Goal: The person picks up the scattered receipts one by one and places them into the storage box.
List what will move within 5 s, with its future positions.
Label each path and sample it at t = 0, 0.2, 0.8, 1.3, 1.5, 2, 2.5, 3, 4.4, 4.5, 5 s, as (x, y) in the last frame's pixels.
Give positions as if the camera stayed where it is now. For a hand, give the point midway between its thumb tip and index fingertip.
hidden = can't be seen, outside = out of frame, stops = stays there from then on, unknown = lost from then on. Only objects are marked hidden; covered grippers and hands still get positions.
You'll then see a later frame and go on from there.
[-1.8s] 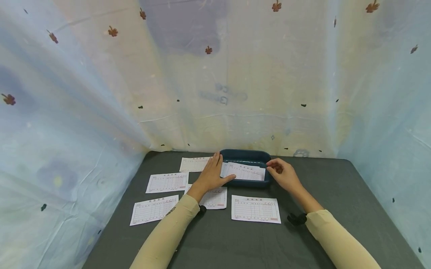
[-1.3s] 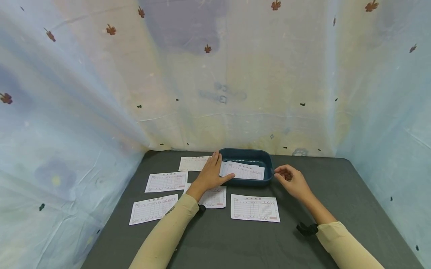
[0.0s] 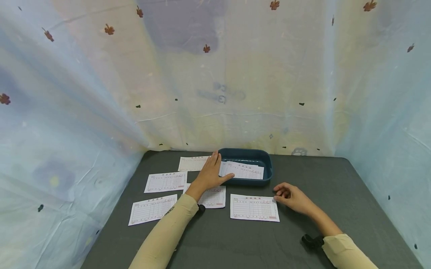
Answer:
white printed receipt: (254, 208) (254, 208) (254, 208) (254, 208) (253, 207) (253, 206) (256, 205) (259, 204) (269, 182) (270, 179) (265, 167)
right hand: (272, 195) (272, 196) (270, 198) (269, 202) (270, 204) (271, 204) (273, 202) (276, 198) (290, 178) (290, 176) (285, 166)

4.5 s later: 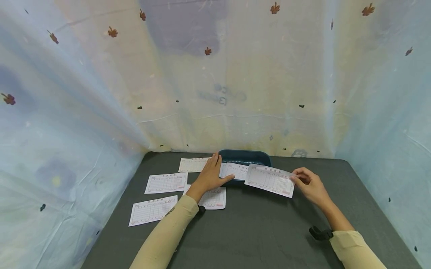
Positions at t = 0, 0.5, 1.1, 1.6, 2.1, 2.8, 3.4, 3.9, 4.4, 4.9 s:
white printed receipt: (270, 180) (265, 169) (256, 162) (251, 162) (248, 164) (245, 167) (244, 169) stops
right hand: (290, 177) (285, 168) (275, 160) (269, 159) (264, 160) (260, 163) (258, 164) (258, 163) (259, 160) (257, 159)

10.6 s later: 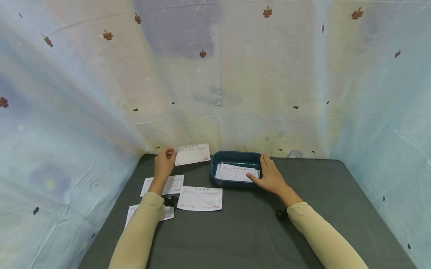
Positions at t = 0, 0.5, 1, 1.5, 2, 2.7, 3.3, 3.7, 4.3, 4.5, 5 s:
cream printed receipt: (192, 154) (196, 149) (205, 151) (213, 154) (221, 160) (232, 164) (235, 166) (237, 169) (237, 173) stops
left hand: (172, 151) (174, 147) (184, 147) (194, 149) (203, 151) (214, 156) (220, 158) (221, 160) (219, 161) (216, 161) (204, 159)

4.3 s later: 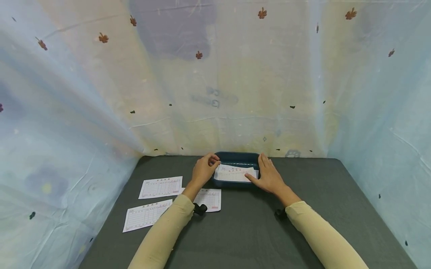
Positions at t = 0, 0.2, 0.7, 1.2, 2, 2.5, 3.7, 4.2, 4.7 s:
left hand: (217, 162) (214, 162) (202, 160) (185, 164) (162, 172) (152, 177) (143, 184) stops

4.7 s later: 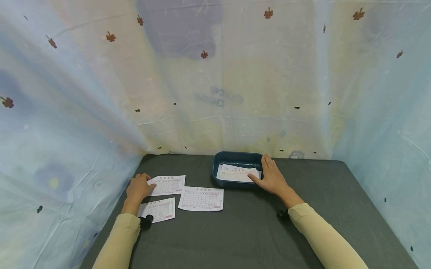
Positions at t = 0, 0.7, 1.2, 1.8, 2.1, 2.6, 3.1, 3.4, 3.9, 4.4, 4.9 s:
white printed receipt: (165, 185) (165, 186) (167, 182) (169, 172) (170, 167) (176, 163) (185, 159) (191, 158) (201, 160) (212, 162) (222, 162)
left hand: (148, 183) (148, 181) (145, 176) (145, 168) (147, 164) (153, 159) (163, 156) (168, 156) (180, 156) (191, 157) (201, 157)

